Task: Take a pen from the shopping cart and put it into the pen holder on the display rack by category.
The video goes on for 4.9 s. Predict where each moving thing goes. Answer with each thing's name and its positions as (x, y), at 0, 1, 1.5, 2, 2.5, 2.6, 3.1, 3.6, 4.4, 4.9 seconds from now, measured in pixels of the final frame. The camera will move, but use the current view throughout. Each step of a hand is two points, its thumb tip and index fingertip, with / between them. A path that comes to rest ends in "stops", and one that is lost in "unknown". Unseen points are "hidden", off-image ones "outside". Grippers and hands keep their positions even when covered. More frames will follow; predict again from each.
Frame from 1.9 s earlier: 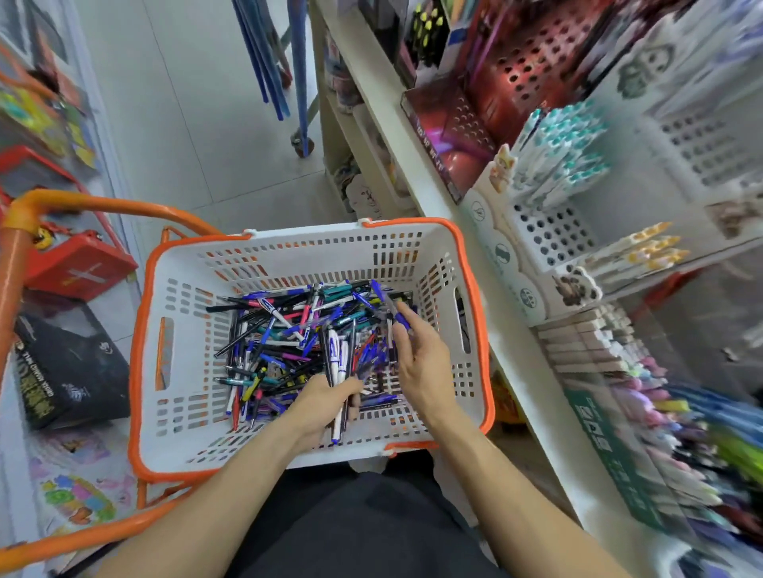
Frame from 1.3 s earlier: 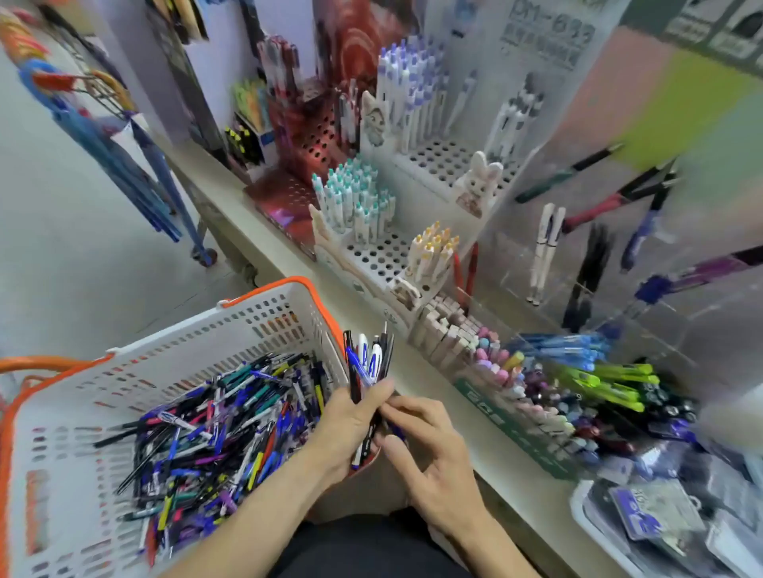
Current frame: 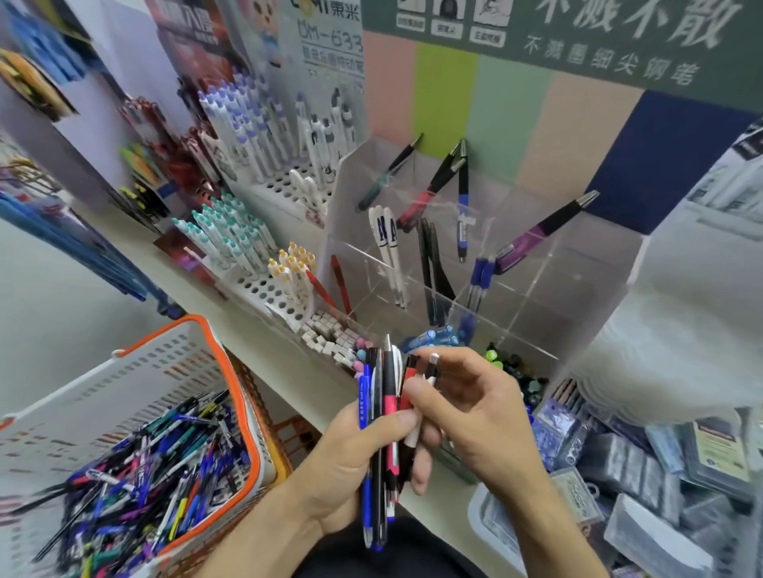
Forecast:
bunch of assorted pens: (386, 439) (360, 404) (369, 418) (359, 417) (376, 460) (375, 466) (350, 449) (316, 412) (331, 421) (340, 426)
pink and black pen: (391, 427) (371, 392) (383, 415) hidden hidden hidden (377, 431) hidden hidden hidden
blue pen: (365, 453) (342, 414) (355, 424) (349, 425) (361, 452) (362, 463) (339, 442) (303, 403) hidden hidden
red pen with black end: (405, 411) (389, 380) (471, 333) (367, 391) (362, 458) (357, 469) (348, 447) (309, 407) (322, 425) (329, 436)
left hand: (423, 413)/(423, 438) (399, 392)/(403, 405) (413, 390)/(412, 392) (388, 374)/(407, 376) (394, 474)/(435, 443) (380, 487)/(437, 451) (397, 449)/(411, 426) (357, 384)/(359, 386) unknown
right hand: (407, 382)/(416, 355) (413, 357)/(423, 333) (502, 329)/(502, 326) (373, 446)/(377, 424) (391, 399)/(422, 343) (378, 413)/(403, 350) (374, 370)/(368, 364) (406, 272)/(415, 263) (342, 348)/(351, 331) (346, 355)/(344, 357)

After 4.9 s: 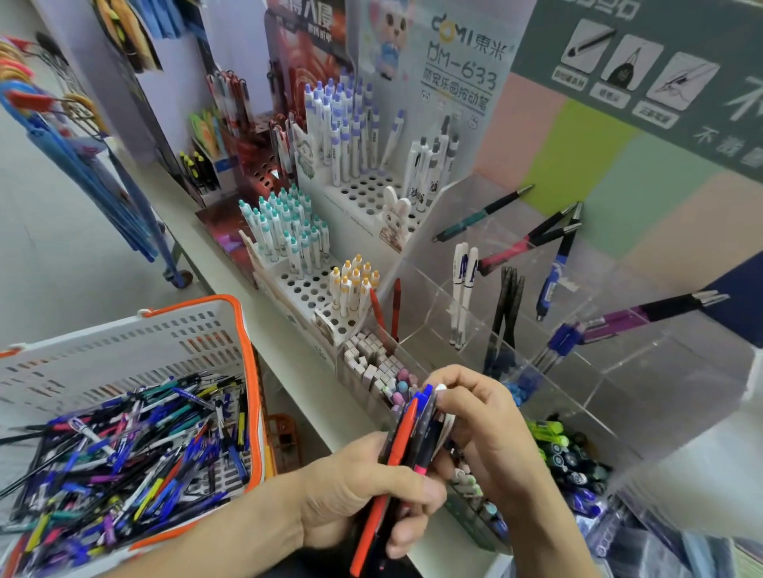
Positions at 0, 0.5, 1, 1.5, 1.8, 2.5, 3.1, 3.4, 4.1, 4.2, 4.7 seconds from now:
bunch of assorted pens: (399, 474) (401, 478) (377, 445) (397, 462) (409, 471) (395, 493) (394, 497) (397, 494) (393, 459) (393, 448) (415, 397)
pink and black pen: hidden hidden hidden (422, 468) (443, 472) (436, 500) (438, 515) (433, 516) (429, 466) (454, 437) (599, 206)
white pen with blue clip: hidden hidden hidden hidden (435, 455) (432, 482) (430, 499) (425, 500) (417, 465) (414, 455) (439, 398)
white pen with blue clip: hidden hidden hidden (414, 433) (428, 444) (426, 473) (418, 470) (417, 472) (414, 435) (414, 424) (433, 376)
red pen: hidden hidden hidden hidden (425, 422) (418, 460) (407, 477) (411, 463) (407, 434) (406, 421) (425, 377)
blue pen: hidden hidden hidden (388, 468) (397, 480) (383, 494) (380, 502) (392, 489) (388, 451) (385, 443) (413, 393)
white pen with black grip: hidden hidden hidden hidden hidden hidden (367, 495) (370, 499) (377, 453) (376, 445) (403, 391)
red pen with black end: (386, 483) (386, 477) (369, 445) (372, 468) (380, 480) (364, 493) (357, 491) (365, 483) (367, 459) (366, 449) (394, 397)
left hand: (438, 497)/(442, 465) (456, 488)/(458, 478) (397, 393)/(429, 402) (422, 470)/(436, 443) (435, 478)/(449, 438) (438, 490)/(422, 453) (411, 492)/(445, 439) (427, 474)/(455, 443) (435, 453)/(447, 446) (434, 439)/(446, 437) (453, 381)/(466, 392)
right hand: (426, 400)/(420, 400) (497, 326)/(490, 327) (403, 465)/(405, 471) (410, 422)/(417, 391) (434, 421)/(413, 416) (423, 446)/(427, 423) (417, 432)/(403, 435) (409, 437)/(396, 445) (468, 429)/(468, 422) (497, 410)/(498, 398) (651, 179)/(691, 171)

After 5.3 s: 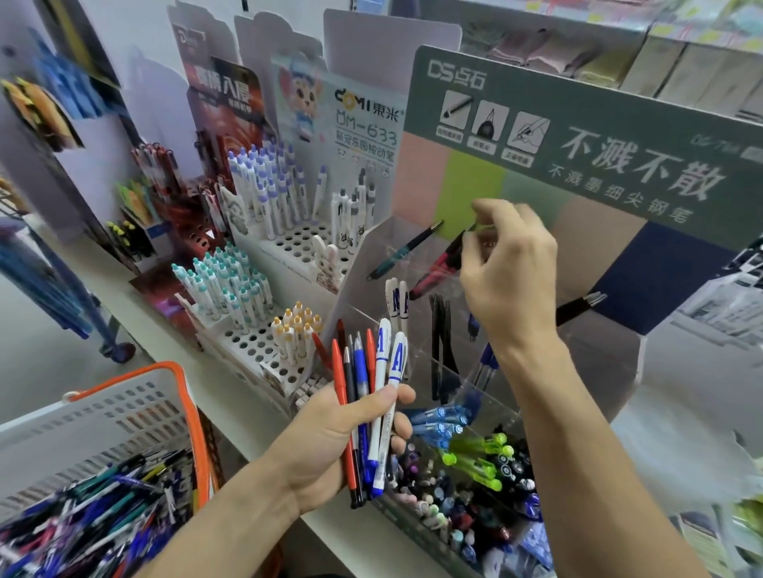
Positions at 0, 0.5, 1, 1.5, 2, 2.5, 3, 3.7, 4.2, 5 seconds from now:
bunch of assorted pens: (366, 415) (370, 432) (351, 445) (345, 456) (351, 462) (343, 456) (351, 456) (340, 485) (315, 468) (324, 472)
white pen with blue clip: (389, 411) (400, 431) (439, 309) (402, 332) stops
white pen with blue clip: (378, 393) (388, 407) (370, 418) (365, 426) (377, 425) (438, 292) (409, 328) stops
red pen: (372, 393) (380, 411) (362, 437) (357, 442) (366, 449) (358, 441) (369, 440) (412, 393) (344, 337) (346, 352)
blue pen: (362, 411) (369, 429) (353, 445) (348, 455) (353, 458) (343, 457) (355, 456) (350, 482) (326, 460) (336, 463)
white pen with black grip: (352, 415) (358, 435) (345, 449) (336, 460) hidden hidden hidden hidden (317, 471) (324, 478)
red pen with black end: (345, 420) (350, 439) (336, 451) (328, 462) (331, 469) (326, 458) (331, 463) (327, 486) (302, 473) (312, 467)
left hand: (398, 393)/(413, 401) (405, 408)/(422, 413) (388, 418)/(396, 407) (380, 426)/(390, 411) (384, 428)/(395, 442) (368, 400)/(388, 422) (378, 415)/(382, 432) (372, 433)/(384, 450) (330, 414)/(347, 432) (350, 409)/(361, 434)
right hand: (476, 233)/(474, 203) (405, 373)/(407, 346) (445, 286)/(462, 264) (422, 316)/(413, 283) (377, 383)/(388, 346) (442, 287)/(473, 262) (412, 315)/(416, 276) (424, 350)/(442, 325) (340, 312)/(350, 303) (348, 392)/(350, 392)

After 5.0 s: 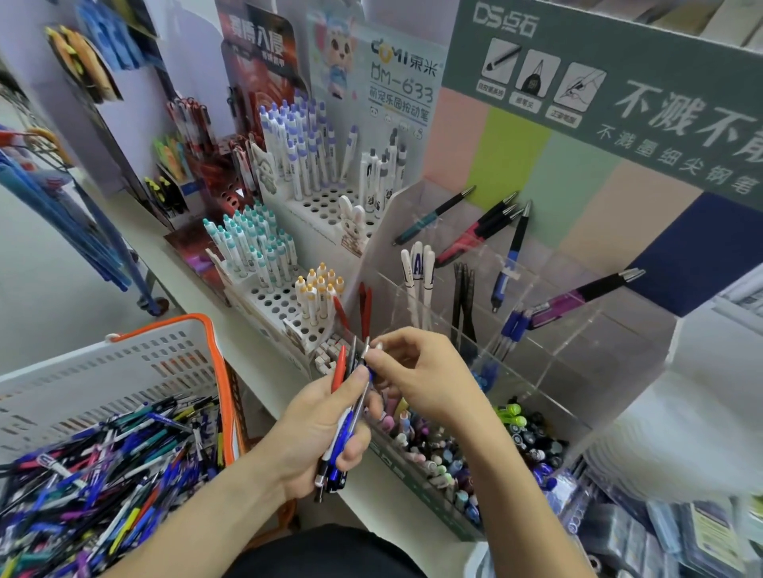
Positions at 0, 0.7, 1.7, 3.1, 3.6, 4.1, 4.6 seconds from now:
bunch of assorted pens: (341, 423) (367, 445) (341, 456) (403, 439) (400, 454) (372, 441) (376, 416)
blue pen: (353, 417) (511, 342) stops
white pen with black grip: (341, 427) (369, 438) (378, 423) (650, 337) stops
black pen: hidden hidden (357, 434) (417, 419) (431, 432) (484, 302) (460, 297)
black pen: hidden hidden hidden (405, 433) (408, 439) (379, 430) (388, 393)
red pen with black end: (330, 417) (356, 445) (328, 459) (386, 450) (382, 460) (366, 448) (369, 419)
left hand: (369, 368)/(379, 393) (384, 415)/(417, 409) (379, 409)/(384, 458) (430, 417)/(459, 412) (428, 425)/(443, 464) (397, 425)/(416, 401) (398, 388)/(425, 380)
right hand: (368, 352)/(370, 352) (532, 315)/(546, 305) (412, 371)/(424, 363) (577, 345)/(590, 334) (458, 384)/(481, 354) (488, 292)/(518, 251) (463, 310)/(464, 281)

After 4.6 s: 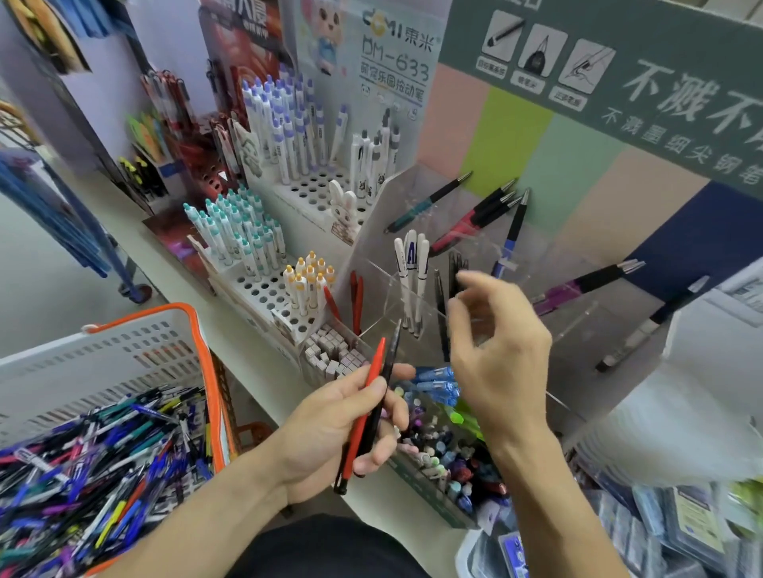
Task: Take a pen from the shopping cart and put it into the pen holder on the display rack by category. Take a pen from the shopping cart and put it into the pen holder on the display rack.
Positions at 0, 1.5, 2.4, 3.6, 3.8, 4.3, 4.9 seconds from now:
black pen: (380, 387) (445, 288) (445, 288) hidden hidden hidden hidden
red pen with black end: (361, 415) (368, 391) (361, 304) hidden hidden hidden hidden
handful of mixed pens: hidden hidden hidden (127, 522) (137, 518) (132, 519) (115, 501)
left hand: (392, 382)/(418, 374) (373, 381)/(400, 372) (266, 395)/(280, 390) (113, 552)/(113, 510) (119, 549)/(123, 504) (119, 543)/(124, 513) (125, 515)/(133, 485)
right hand: (458, 302)/(460, 272) (431, 310)/(425, 304) (360, 297)/(369, 283) (155, 533)/(159, 480) (142, 534)/(162, 489) (139, 528)/(163, 503) (148, 478)/(161, 475)

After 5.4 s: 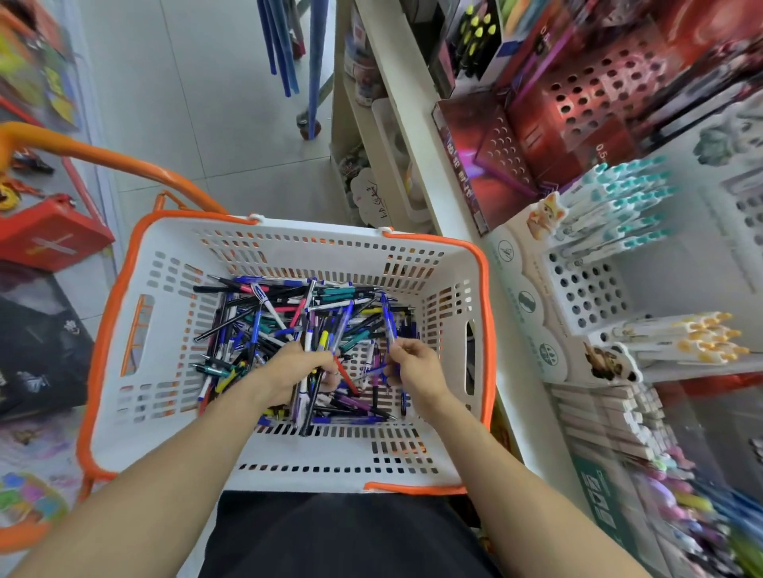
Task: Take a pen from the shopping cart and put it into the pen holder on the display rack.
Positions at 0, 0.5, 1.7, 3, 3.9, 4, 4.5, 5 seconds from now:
handful of mixed pens: (310, 381) (333, 380) (345, 393) (356, 404) (464, 430) (476, 436) (551, 463) (651, 523)
clear pen with blue cap: (392, 340) (355, 349) hidden hidden (559, 400) (601, 398) (565, 459) (670, 515)
left hand: (335, 374)/(327, 370) (353, 364)/(353, 363) (378, 401)/(368, 383) (390, 419)/(382, 425) (509, 420)/(483, 407) (527, 433)/(492, 409) (604, 459)/(578, 459) (694, 564)/(671, 529)
right hand: (393, 351)/(389, 354) (356, 365)/(354, 370) (324, 362)/(330, 313) (378, 330)/(348, 339) (630, 403)/(613, 397) (642, 429)/(634, 424) (568, 501)/(588, 522) (752, 547)/(699, 492)

